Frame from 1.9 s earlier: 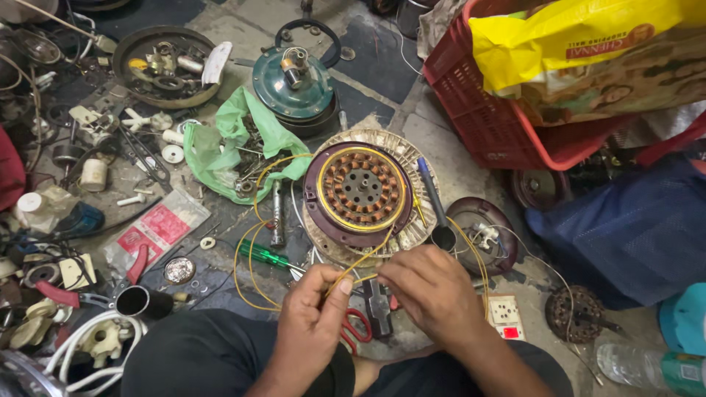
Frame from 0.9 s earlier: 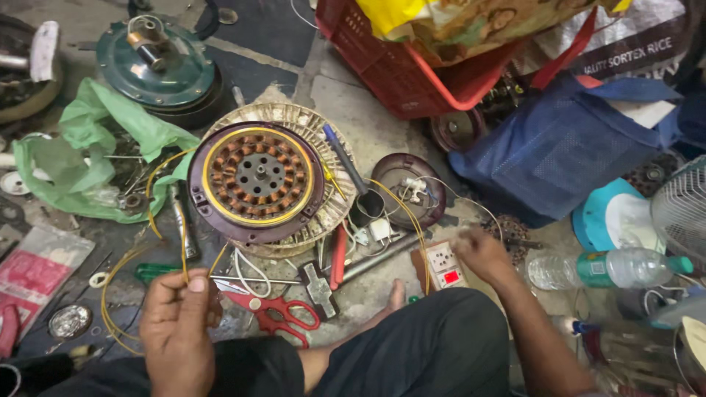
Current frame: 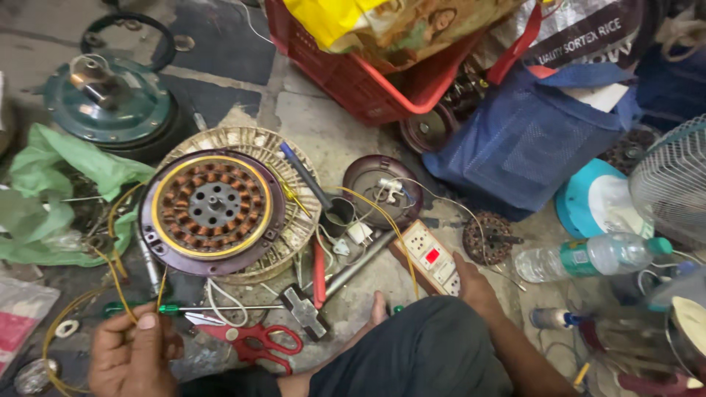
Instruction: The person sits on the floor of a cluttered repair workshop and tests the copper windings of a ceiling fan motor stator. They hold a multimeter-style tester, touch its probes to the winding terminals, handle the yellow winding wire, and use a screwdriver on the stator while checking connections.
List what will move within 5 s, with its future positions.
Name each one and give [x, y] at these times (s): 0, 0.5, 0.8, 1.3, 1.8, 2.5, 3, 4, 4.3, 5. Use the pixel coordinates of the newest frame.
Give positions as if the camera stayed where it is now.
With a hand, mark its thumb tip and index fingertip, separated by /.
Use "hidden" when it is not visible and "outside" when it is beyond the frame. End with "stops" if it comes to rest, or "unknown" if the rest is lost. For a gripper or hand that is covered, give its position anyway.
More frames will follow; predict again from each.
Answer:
yellow test lead wire: [130, 313] [57, 312] [61, 314] [65, 317] [40, 331] [53, 331] [52, 331] hidden hidden [41, 325]
extension board with red light: [432, 260] [431, 262] [431, 262] [431, 262] [431, 262] [417, 260] [431, 264] [406, 229] stops
white plug with cord: [340, 247] [332, 244] [335, 248] [507, 213] [440, 255] [426, 240] [401, 197] stops
black plug: hidden hidden hidden hidden hidden hidden hidden [431, 286] [429, 286] [435, 240]
left hand: [147, 319]/[149, 316] [50, 319]/[46, 320] [76, 311]/[78, 303] [54, 315]/[57, 311] [52, 313]/[63, 322] [58, 325]/[67, 320] [66, 319]/[73, 309] unknown
right hand: [434, 294]/[455, 248] [329, 250]/[338, 242] [335, 251]/[333, 256] [492, 212]/[505, 220] [433, 239]/[436, 258] [411, 247]/[428, 255] [430, 283]/[442, 242] [464, 314]/[470, 289] [427, 299]/[425, 276] [428, 248]/[438, 236]

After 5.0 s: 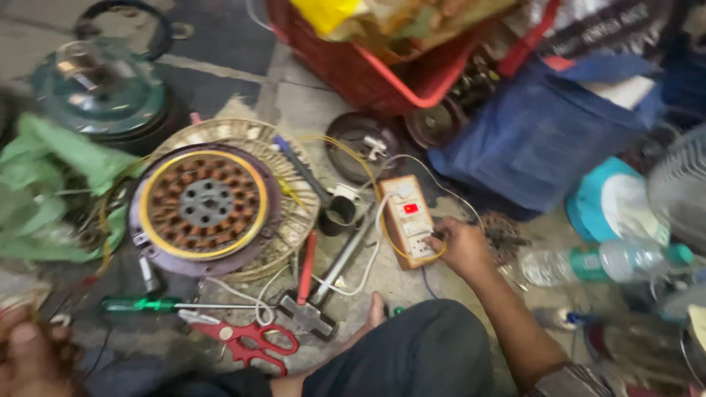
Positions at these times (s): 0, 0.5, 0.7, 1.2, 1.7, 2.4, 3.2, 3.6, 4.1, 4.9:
yellow test lead wire: [39, 314] [70, 302] [187, 323] [248, 316] [239, 272] [217, 311] [258, 309] [257, 302] [259, 301] [262, 294]
black plug: [438, 236] [431, 239] [422, 244] stops
left hand: [18, 323]/[27, 312] [106, 312]/[99, 304] [223, 307]/[216, 306] [213, 306]/[215, 299] outside [81, 237]/[73, 220] [100, 251]/[97, 243] [104, 256]/[104, 249] [106, 256]/[105, 248] [107, 251]/[105, 241]
right hand: [431, 244]/[441, 232] [425, 236]/[418, 212] [316, 306]/[301, 295] [287, 281]/[277, 281] [352, 138]/[350, 123] [289, 197]/[294, 183] [318, 206]/[325, 200] [316, 198]/[322, 191] stops

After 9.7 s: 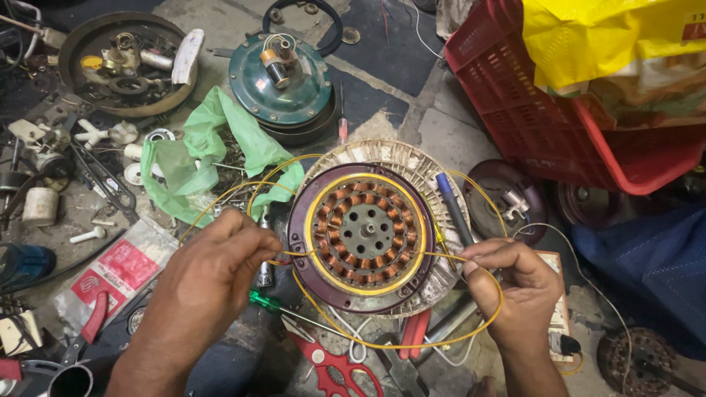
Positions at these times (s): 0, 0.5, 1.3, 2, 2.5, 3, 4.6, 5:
yellow test lead wire: [397, 347] [398, 344] [391, 355] [394, 358] [391, 352] [385, 361] [250, 229] [77, 203]
dark marker pen: [456, 216] [456, 216] [456, 216] [456, 216] [456, 216] [456, 216] [302, 365] [309, 350]
blue marker cap: [442, 184] [442, 184] [442, 184] [442, 184] [442, 184] [442, 184] [282, 342] [162, 284]
left hand: [268, 257]/[272, 247] [268, 259]/[272, 247] [268, 258]/[272, 249] [270, 259]/[273, 250] [269, 260]/[273, 251] [252, 241]/[251, 226] [241, 239]/[269, 243] [94, 202]/[113, 227]
right hand: [471, 268]/[479, 267] [484, 263]/[495, 264] [467, 271]/[475, 273] [468, 272]/[478, 273] [466, 276]/[475, 276] [471, 268]/[489, 271] [310, 368]/[278, 367] [305, 367]/[317, 320]

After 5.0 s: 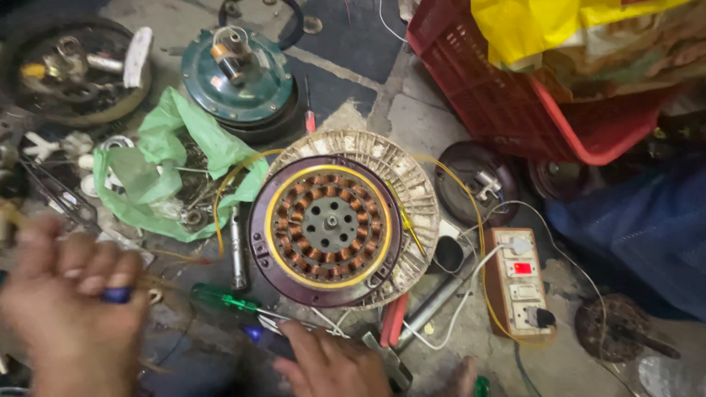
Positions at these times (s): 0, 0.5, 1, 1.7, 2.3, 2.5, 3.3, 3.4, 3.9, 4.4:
yellow test lead wire: [17, 218] [131, 199] [147, 194] stops
dark marker pen: [281, 346] [492, 206] [440, 225] [443, 225] [437, 231] [441, 230] [445, 231] [445, 230] [443, 234] [431, 238]
blue marker cap: [116, 294] [187, 280] stops
left hand: [36, 215]/[61, 240] [132, 204]/[157, 204] [148, 204]/[174, 205] [147, 203]/[172, 203] stops
right hand: [282, 363]/[291, 316] [478, 217]/[451, 202] [409, 238]/[408, 222] [413, 236]/[411, 227] [407, 240]/[406, 227] [411, 239]/[409, 229] [414, 241]/[413, 229] [419, 239]/[418, 228] [412, 243]/[411, 230] [398, 246]/[399, 228]

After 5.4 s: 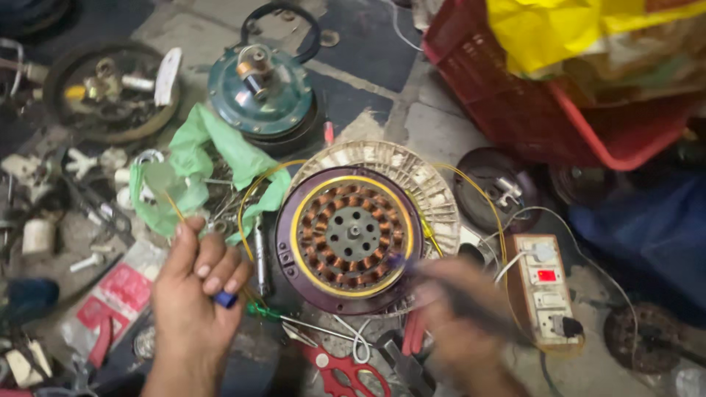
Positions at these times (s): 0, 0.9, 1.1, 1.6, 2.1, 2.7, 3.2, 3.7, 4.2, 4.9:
yellow test lead wire: [182, 218] [230, 231] [231, 231] [219, 232] [312, 297] [376, 334] [401, 330] [399, 348] stops
dark marker pen: [463, 300] [320, 367] [323, 366] [352, 350] [368, 343] [523, 297] [519, 243] [503, 260] [496, 258] [495, 259]
blue marker cap: [225, 299] [267, 319] [269, 317] [270, 317] hidden hidden hidden hidden hidden hidden
left hand: [181, 224]/[201, 222] [227, 244]/[249, 242] [226, 243]/[248, 241] [216, 245]/[242, 246] [319, 318]/[335, 307] [245, 256]/[237, 233] [273, 223]/[269, 217] [278, 226]/[275, 220] [281, 224]/[275, 219] [284, 223]/[281, 216]
right hand: [425, 283]/[419, 264] [307, 376]/[316, 351] [309, 372]/[317, 349] [328, 355]/[337, 326] [346, 343]/[343, 316] [491, 252]/[485, 245] [483, 231]/[483, 217] [465, 246]/[463, 234] [461, 245]/[458, 234] [459, 246]/[458, 234]

